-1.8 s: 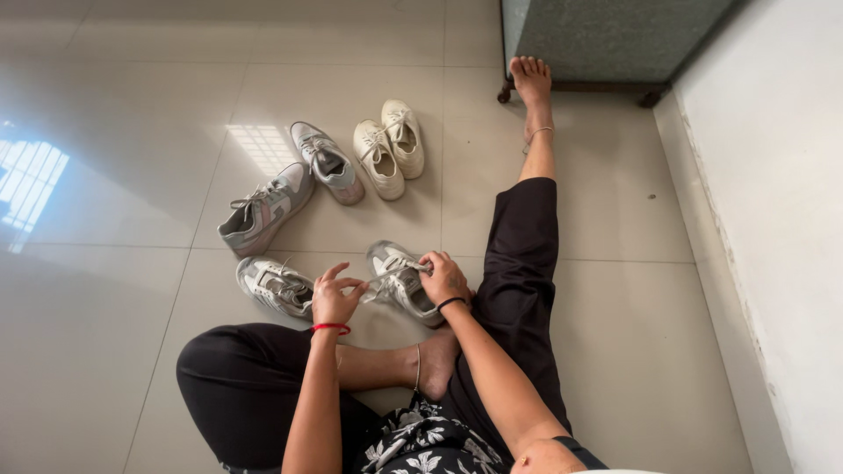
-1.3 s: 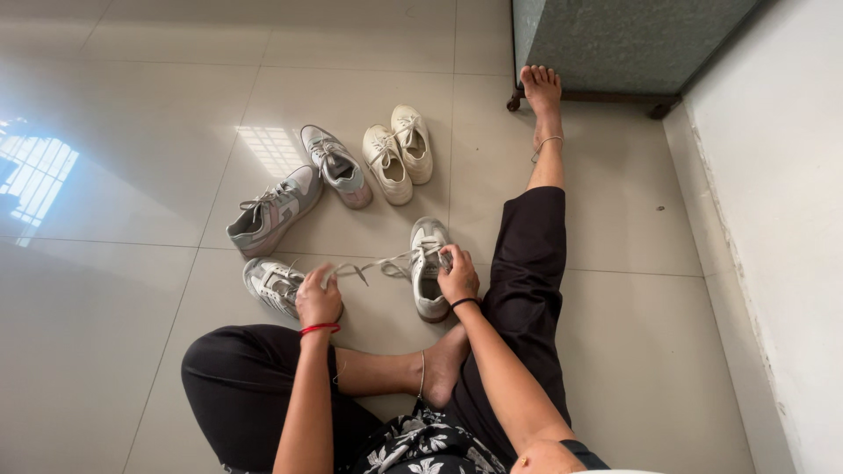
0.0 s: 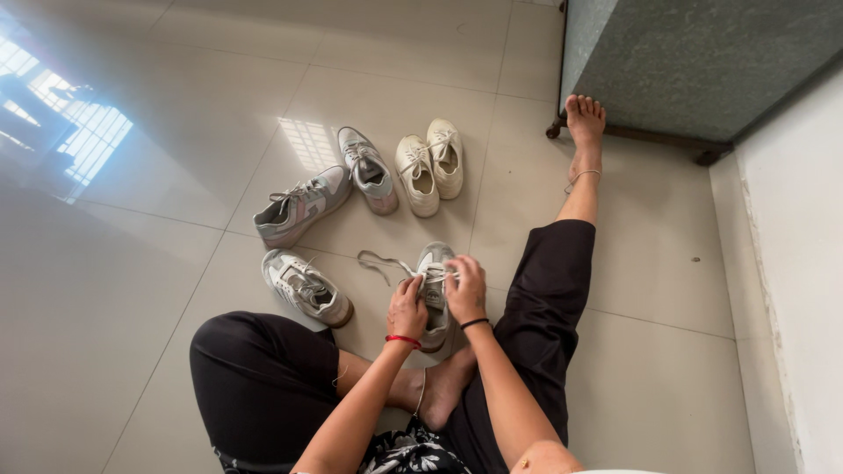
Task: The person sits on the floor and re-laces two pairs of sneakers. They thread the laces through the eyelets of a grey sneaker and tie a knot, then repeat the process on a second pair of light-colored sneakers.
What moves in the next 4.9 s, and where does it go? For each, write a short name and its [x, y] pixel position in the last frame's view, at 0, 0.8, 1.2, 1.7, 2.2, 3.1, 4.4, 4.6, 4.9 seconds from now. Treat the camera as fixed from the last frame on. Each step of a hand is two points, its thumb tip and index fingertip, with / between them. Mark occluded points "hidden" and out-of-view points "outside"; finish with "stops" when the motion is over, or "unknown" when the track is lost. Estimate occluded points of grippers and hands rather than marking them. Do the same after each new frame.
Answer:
off-white shoelace: [424, 274] [423, 275] [403, 270] [418, 268] [424, 273] [462, 282] [449, 275] [447, 277] [425, 276]
left hand: [419, 296]/[419, 276] [415, 299]/[415, 277] [411, 301]/[412, 277] [427, 302]/[428, 278] [425, 304]/[427, 278] [433, 303]/[424, 281] [446, 284]/[435, 283] [437, 284]/[434, 285] [401, 271]/[408, 271]
right hand: [448, 275]/[450, 265] [462, 271]/[466, 259] [431, 286]/[433, 282] [455, 285]/[454, 272] [440, 291]/[444, 285] [517, 249]/[527, 237] [459, 291]/[466, 280] stops

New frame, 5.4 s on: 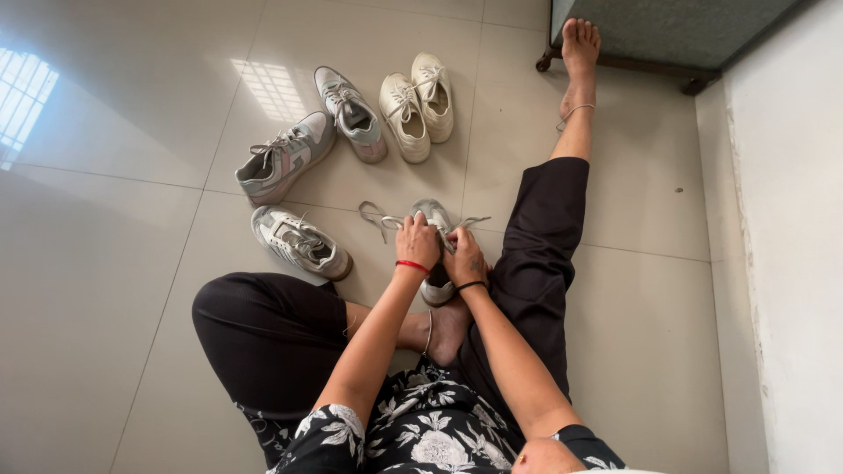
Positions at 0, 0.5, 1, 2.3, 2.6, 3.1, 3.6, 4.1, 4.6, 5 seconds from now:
white and grey sneaker: [435, 250] [434, 245] [429, 249] [437, 261] [428, 262] [426, 263] [425, 258] stops
off-white shoelace: [393, 221] [394, 228] [392, 232] [383, 236] [409, 236] [390, 229] [423, 235] [431, 233] [423, 231] [423, 231]
left hand: [434, 236]/[435, 234] [358, 235]/[355, 232] [346, 232]/[346, 230] [424, 258]/[417, 230] [413, 253]/[406, 232] [414, 255]/[405, 229] [411, 259]/[401, 227] [406, 255]/[397, 224] [415, 248]/[411, 230] [416, 260]/[415, 243]
right hand: [446, 241]/[453, 237] [452, 239]/[458, 231] [446, 244]/[449, 226] [432, 244]/[433, 238] [477, 226]/[478, 223] [423, 246]/[428, 243] [460, 222]/[463, 212] [459, 227]/[462, 225] [432, 253]/[439, 224] [424, 263]/[428, 231]

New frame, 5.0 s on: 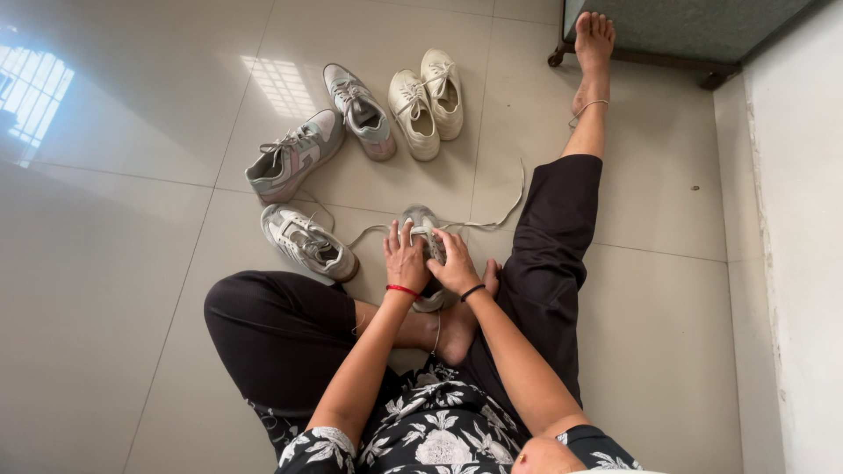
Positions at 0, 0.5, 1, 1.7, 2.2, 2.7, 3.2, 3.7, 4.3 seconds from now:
off-white shoelace: [428, 229] [414, 234] [422, 247] [419, 336] [427, 275] [427, 268] [424, 257] [436, 267] [423, 269]
left hand: [423, 258]/[422, 241] [412, 244]/[413, 240] [413, 212]/[400, 203] [409, 220]/[395, 213] stops
right hand: [431, 261]/[434, 229] [421, 266]/[422, 248] [429, 295]/[429, 293] [477, 447]/[477, 461] [424, 269]/[433, 273] [430, 279]/[431, 275] [426, 272]/[426, 258] [448, 279]/[440, 273] [423, 270]/[431, 275]

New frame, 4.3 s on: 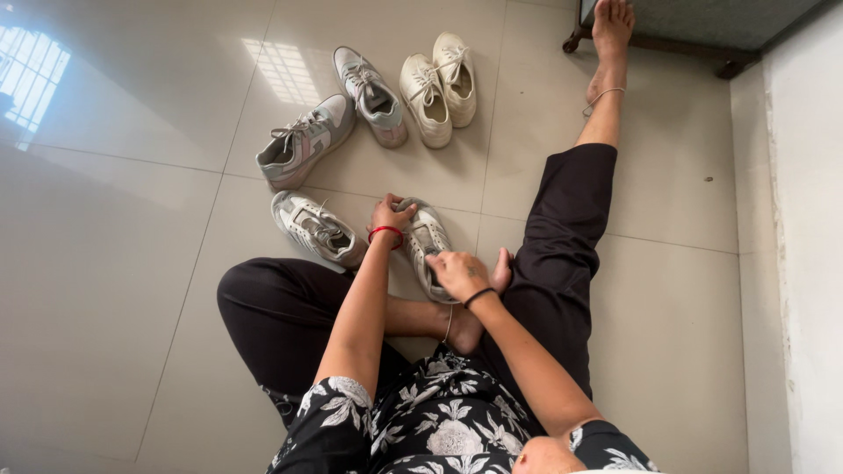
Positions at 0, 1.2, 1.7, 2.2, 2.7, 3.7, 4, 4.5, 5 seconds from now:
white and grey sneaker: [427, 248] [429, 247] [430, 241] [431, 247] [430, 246] [290, 206] [245, 202] stops
white and grey sneaker: [317, 230] [317, 230] [317, 230] [317, 230] [317, 230] [239, 205] [191, 204] stops
grey and pink sneaker: [306, 141] [306, 141] [306, 141] [306, 141] [306, 141] [306, 141] [306, 141] [321, 145] [391, 229]
off-white shoelace: [432, 255] [467, 229] [444, 254] [450, 252] [241, 211] stops
left hand: [416, 208]/[401, 203] [402, 207]/[389, 196] [435, 243]/[417, 220] [435, 249]/[413, 221] [421, 240]/[411, 222] [274, 234]/[267, 218] [235, 201]/[218, 191] [259, 182]/[257, 180] [334, 209]/[334, 203]
right hand: [432, 256]/[439, 262] [478, 230]/[475, 227] [441, 272]/[438, 271] [449, 277]/[444, 273] [459, 256]/[466, 238] [297, 220]/[291, 200] [263, 188]/[269, 175] [284, 165]/[278, 155] [437, 249]/[420, 254]

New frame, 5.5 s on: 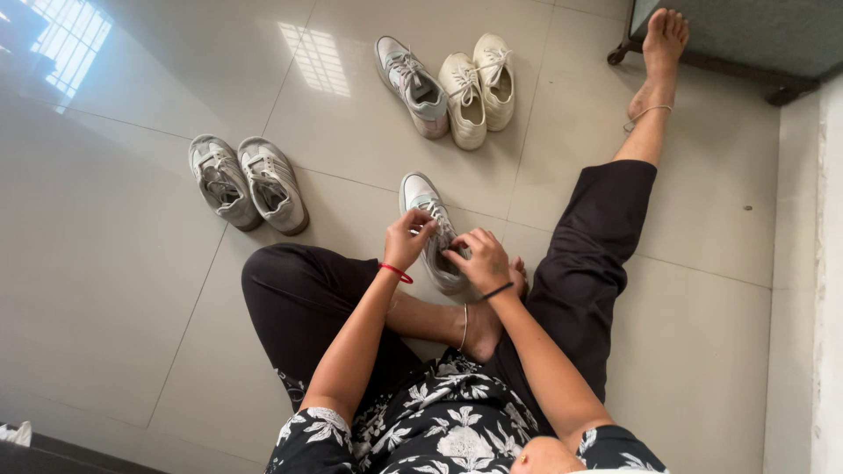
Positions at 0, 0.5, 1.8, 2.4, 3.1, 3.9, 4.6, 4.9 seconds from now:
grey and pink sneaker: [432, 232] [434, 232] [447, 235] [447, 235] [459, 233] [459, 238] [467, 233] [465, 232]
white shoelace: [435, 222] [434, 222] [442, 230] [457, 239] [480, 236] [468, 236] stops
left hand: [435, 220]/[430, 217] [426, 219]/[422, 222] [447, 243]/[445, 238] [447, 252]/[437, 256] [467, 253]/[454, 225] [467, 257]/[465, 249] [465, 254]/[461, 251] [461, 256]/[462, 255]
right hand: [448, 253]/[457, 246] [450, 244]/[451, 231] [458, 242]/[458, 235] [485, 237]/[482, 235] [528, 224]/[525, 203] [476, 251]/[487, 229] [493, 241]/[506, 226] [492, 239]/[504, 224]

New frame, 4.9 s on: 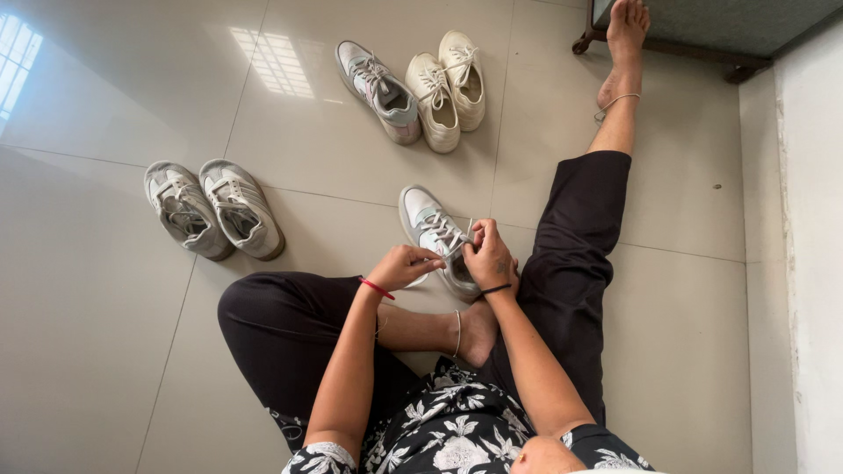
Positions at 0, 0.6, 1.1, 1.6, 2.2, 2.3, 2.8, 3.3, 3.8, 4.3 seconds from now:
white shoelace: [443, 248] [423, 237] [449, 237] [446, 229] [477, 237] [478, 230] [443, 224] [446, 237] [437, 243] [426, 233]
left hand: [439, 264]/[439, 262] [433, 249]/[402, 210] [437, 258]/[436, 216] [431, 259]/[418, 216] [428, 260]/[418, 218] [429, 259]/[420, 218] [437, 253]/[445, 233] [450, 248]/[440, 250] [422, 244]/[422, 249] [396, 228]/[403, 239]
right hand: [469, 244]/[479, 228] [464, 248]/[461, 232] [462, 242]/[465, 242] [463, 238]/[465, 226] [535, 216]/[539, 216] [535, 217]/[540, 215] [451, 251]/[461, 233] [470, 244]/[480, 235] [463, 245]/[470, 238] [462, 246]/[470, 242]

